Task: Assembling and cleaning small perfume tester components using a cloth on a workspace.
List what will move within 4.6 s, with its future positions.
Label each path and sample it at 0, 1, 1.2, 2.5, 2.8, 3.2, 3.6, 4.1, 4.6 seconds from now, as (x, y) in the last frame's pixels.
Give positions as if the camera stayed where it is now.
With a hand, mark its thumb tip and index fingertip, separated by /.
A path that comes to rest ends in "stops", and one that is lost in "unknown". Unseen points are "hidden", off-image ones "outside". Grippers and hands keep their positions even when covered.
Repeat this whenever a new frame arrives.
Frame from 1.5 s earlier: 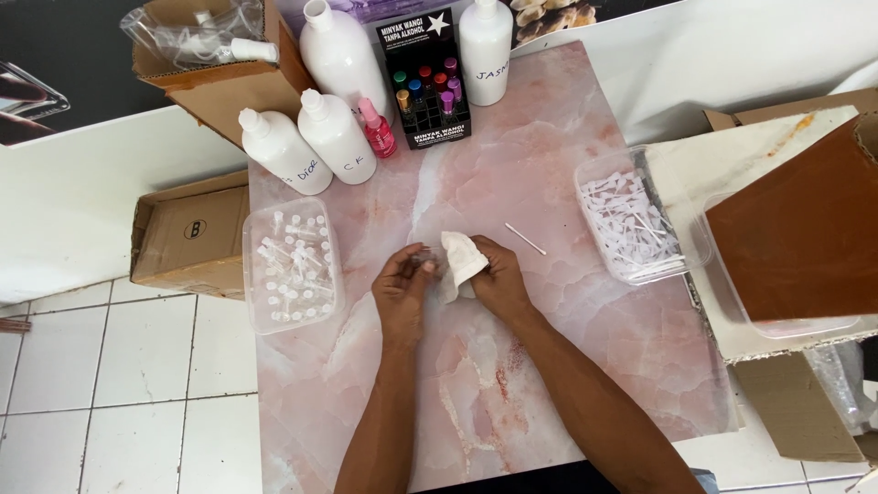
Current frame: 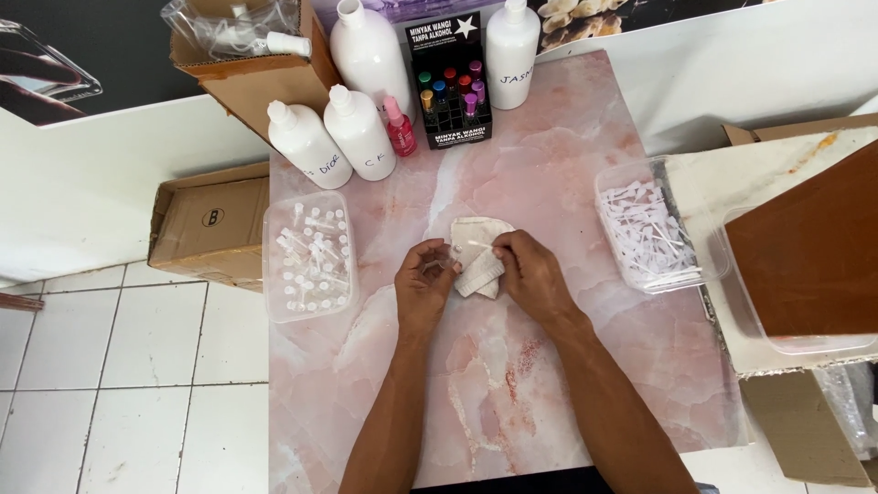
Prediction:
white cotton swab: (487, 246) (473, 260) (465, 260) stops
left hand: (460, 265)/(444, 241) (457, 264)/(442, 240) (457, 264)/(445, 246) (444, 254)/(453, 246) (451, 260)/(442, 243) stops
right hand: (498, 247)/(495, 247) (491, 258)/(472, 259) (487, 257)/(477, 239) (473, 259)/(469, 249) (475, 259)/(466, 257) stops

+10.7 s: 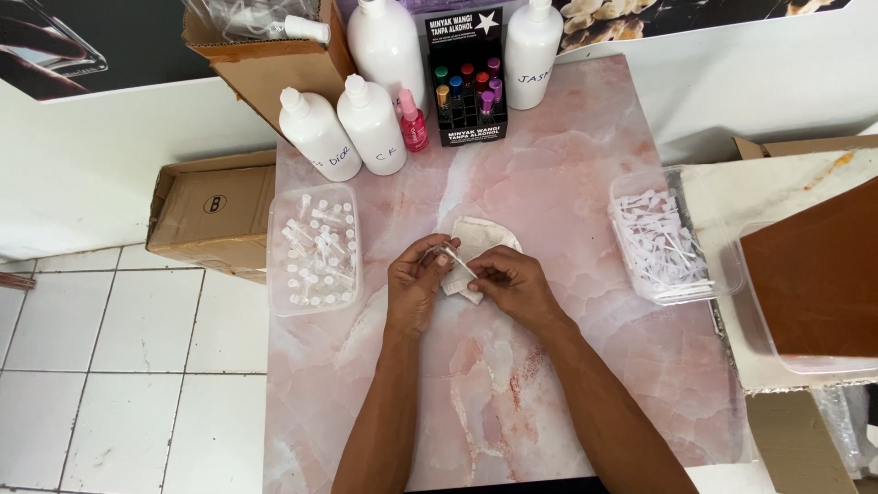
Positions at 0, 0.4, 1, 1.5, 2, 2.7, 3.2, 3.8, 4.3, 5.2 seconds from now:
white cotton swab: (461, 262) (461, 260) (462, 268) (461, 262) (462, 267) (475, 266) (478, 264) (479, 258) (525, 242) (481, 263)
small clear vial: (440, 250) (442, 254) (446, 262) (440, 261) (439, 263) (446, 260) (455, 253) stops
left hand: (451, 258)/(446, 238) (460, 261)/(449, 244) (459, 268)/(445, 253) (458, 269)/(441, 244) (450, 269)/(435, 246) (448, 250)/(446, 244) (458, 254)/(451, 243) (466, 257)/(459, 251) (462, 258)/(457, 250) (459, 258)/(454, 244)
right hand: (468, 283)/(467, 266) (473, 266)/(463, 263) (473, 273)/(466, 269) (477, 267)/(470, 264) (479, 270)/(474, 270) (500, 262)/(489, 266) (495, 263)/(484, 264) (496, 257)/(493, 251) (521, 243)/(508, 231) (494, 262)/(479, 254)

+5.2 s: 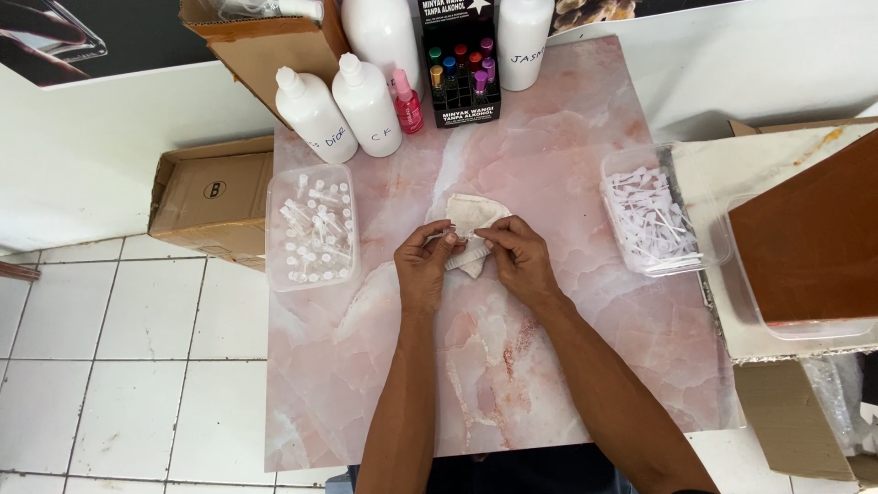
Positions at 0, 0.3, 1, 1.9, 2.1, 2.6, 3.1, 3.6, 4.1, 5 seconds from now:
white cotton swab: (476, 239) (476, 238) (476, 243) (467, 241) (464, 241) (461, 230) (464, 228) (468, 222) stops
small clear vial: (451, 235) (452, 234) (455, 234) (448, 235) (445, 231) (442, 225) (436, 226) (446, 222) stops
left hand: (455, 235)/(450, 222) (460, 237)/(455, 223) (457, 241)/(452, 221) (454, 242)/(443, 229) (450, 239)/(439, 223) (448, 233)/(440, 209) (416, 212)/(446, 212) (452, 231)/(447, 207) (447, 215)/(450, 215) (459, 227)/(454, 214)

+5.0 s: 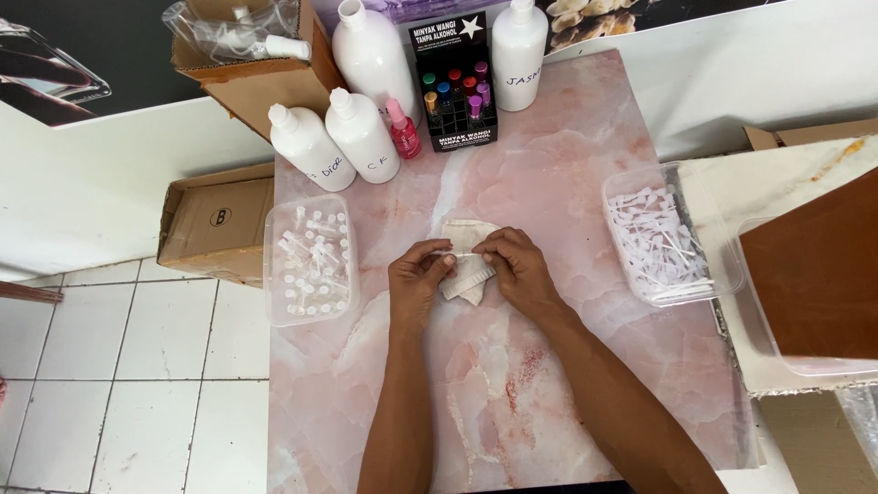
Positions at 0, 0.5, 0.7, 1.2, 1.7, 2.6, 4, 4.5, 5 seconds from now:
left hand: (455, 256)/(450, 243) (421, 239)/(448, 243) (439, 241)/(451, 245) (450, 255)/(448, 235) (449, 252)/(442, 229) (449, 257)/(442, 234) (453, 258)/(449, 238) (445, 252)/(446, 244) (452, 260)/(447, 240)

